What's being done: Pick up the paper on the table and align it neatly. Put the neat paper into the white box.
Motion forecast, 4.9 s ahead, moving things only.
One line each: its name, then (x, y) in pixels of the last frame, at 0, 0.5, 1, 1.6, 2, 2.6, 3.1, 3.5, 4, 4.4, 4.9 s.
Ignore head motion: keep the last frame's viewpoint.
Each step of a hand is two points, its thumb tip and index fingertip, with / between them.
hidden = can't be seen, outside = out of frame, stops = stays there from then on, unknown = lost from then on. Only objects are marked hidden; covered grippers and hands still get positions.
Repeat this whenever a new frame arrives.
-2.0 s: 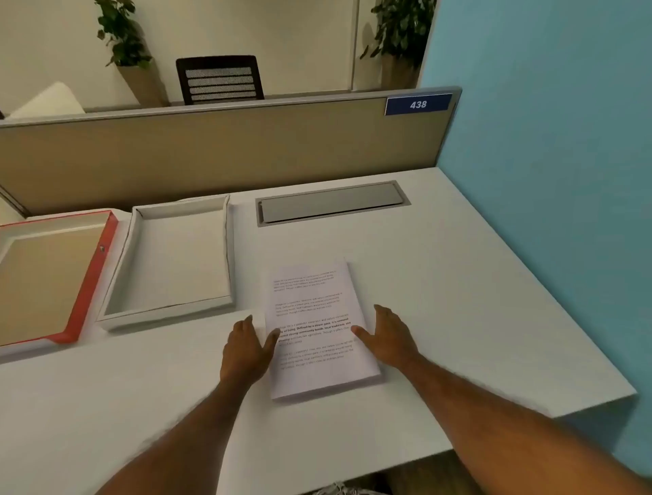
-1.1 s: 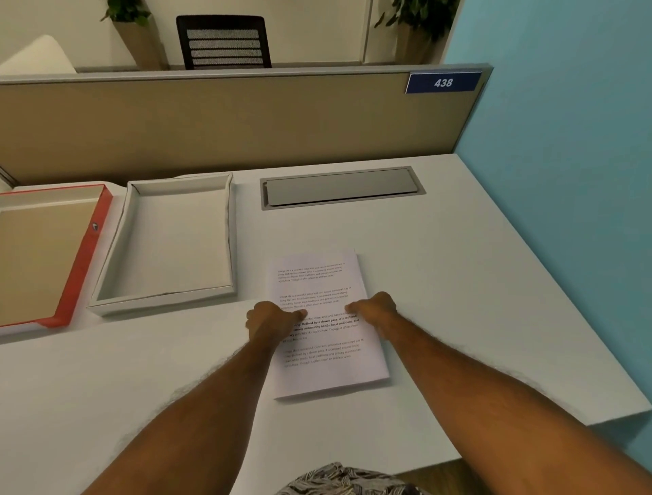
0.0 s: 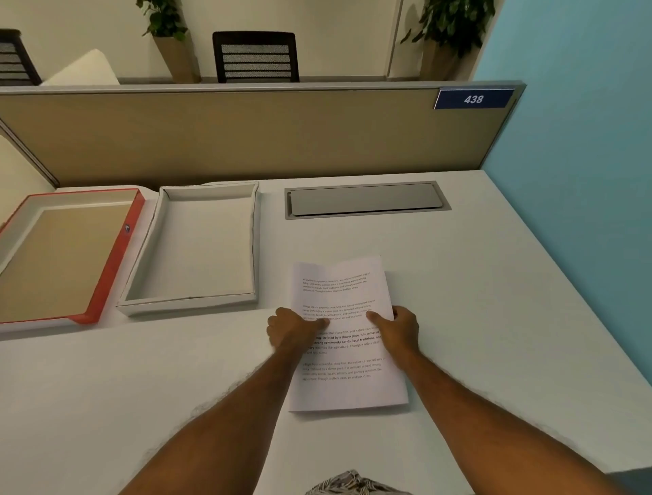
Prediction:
stack of printed white paper: (345, 333) (338, 324) (344, 302) (348, 280) (349, 284) (350, 285) (349, 281) (344, 276) (348, 292) (320, 312) (225, 269)
left hand: (328, 320)/(292, 318) (322, 304)/(299, 308) (321, 284)/(301, 270) (314, 276)/(292, 263) (291, 209)/(295, 227) (313, 255)/(296, 242) (308, 276)/(293, 258) (304, 278)/(296, 272) (305, 281)/(299, 284) (276, 297)/(270, 303) (177, 249)/(175, 259)
right hand: (370, 315)/(377, 313) (361, 303)/(372, 296) (379, 289)/(383, 280) (382, 275)/(394, 271) (399, 208)/(404, 221) (392, 258)/(404, 241) (382, 278)/(395, 257) (381, 277)/(385, 270) (385, 277)/(391, 275) (353, 290)/(362, 291) (254, 244)/(270, 250)

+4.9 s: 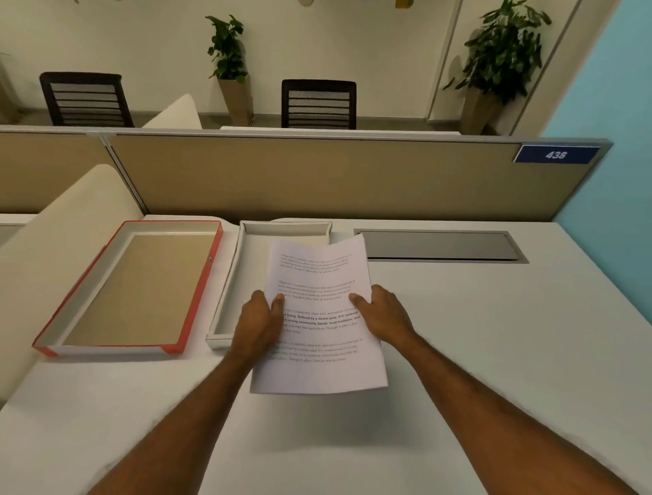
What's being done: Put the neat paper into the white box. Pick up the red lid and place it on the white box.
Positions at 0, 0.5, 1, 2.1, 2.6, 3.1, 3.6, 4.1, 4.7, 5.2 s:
stack of printed white paper: (318, 313) (274, 269) (275, 272) (260, 286) stops
red box lid: (143, 286) (143, 286) (143, 286) (143, 286) (143, 286) (143, 286) (148, 285) (134, 272) (163, 255) (179, 242)
left hand: (278, 291)/(271, 299) (253, 257)/(246, 264) (255, 271)/(249, 276) (253, 289)/(240, 271) (186, 334)/(156, 314) (106, 327)/(43, 337) (104, 336)/(29, 349) (87, 314)/(17, 315) (123, 315)/(61, 288) (154, 322)/(107, 292)
right hand: (350, 292)/(361, 297) (306, 261)/(316, 268) (303, 268)/(313, 275) (256, 299)/(274, 270) (199, 348)/(228, 302) (139, 344)/(183, 297) (149, 342)/(186, 315) (135, 339)/(174, 303) (40, 249)/(115, 247) (99, 246)/(151, 231)

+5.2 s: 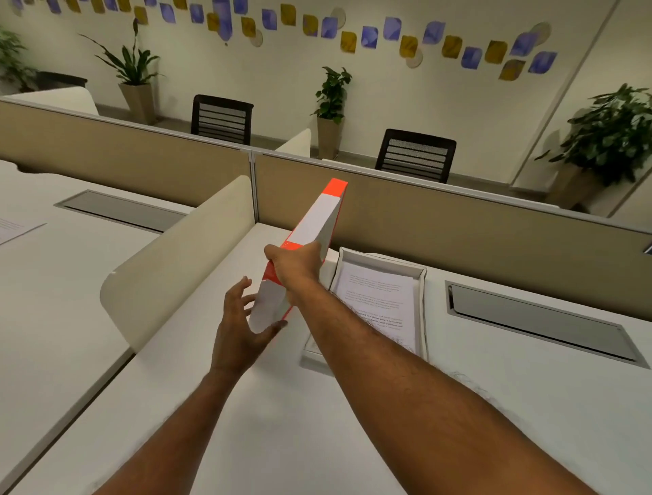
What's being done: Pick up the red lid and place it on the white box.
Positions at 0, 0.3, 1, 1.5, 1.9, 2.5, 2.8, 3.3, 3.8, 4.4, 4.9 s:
red box lid: (302, 255) (303, 261) (362, 273) (380, 280) (378, 294) (373, 309) (374, 312) (374, 314) (368, 323) (367, 326) (371, 317)
left hand: (284, 321)/(252, 284) (226, 287)/(240, 301) (300, 280)/(305, 277) (326, 276)/(330, 276) (323, 301)/(324, 296) (320, 331)/(318, 319) (323, 342)/(317, 325) (328, 331)/(317, 313) (360, 280)/(350, 269) (363, 280)/(352, 263) (358, 316)/(348, 296)
right hand: (268, 246)/(301, 242) (322, 238)/(335, 236) (420, 288)/(419, 282) (437, 299)/(442, 295) (431, 320)/(434, 310) (417, 354)/(428, 339) (408, 367)/(427, 347) (410, 355)/(431, 334) (404, 291)/(417, 280) (401, 287)/(413, 275) (402, 333)/(415, 314)

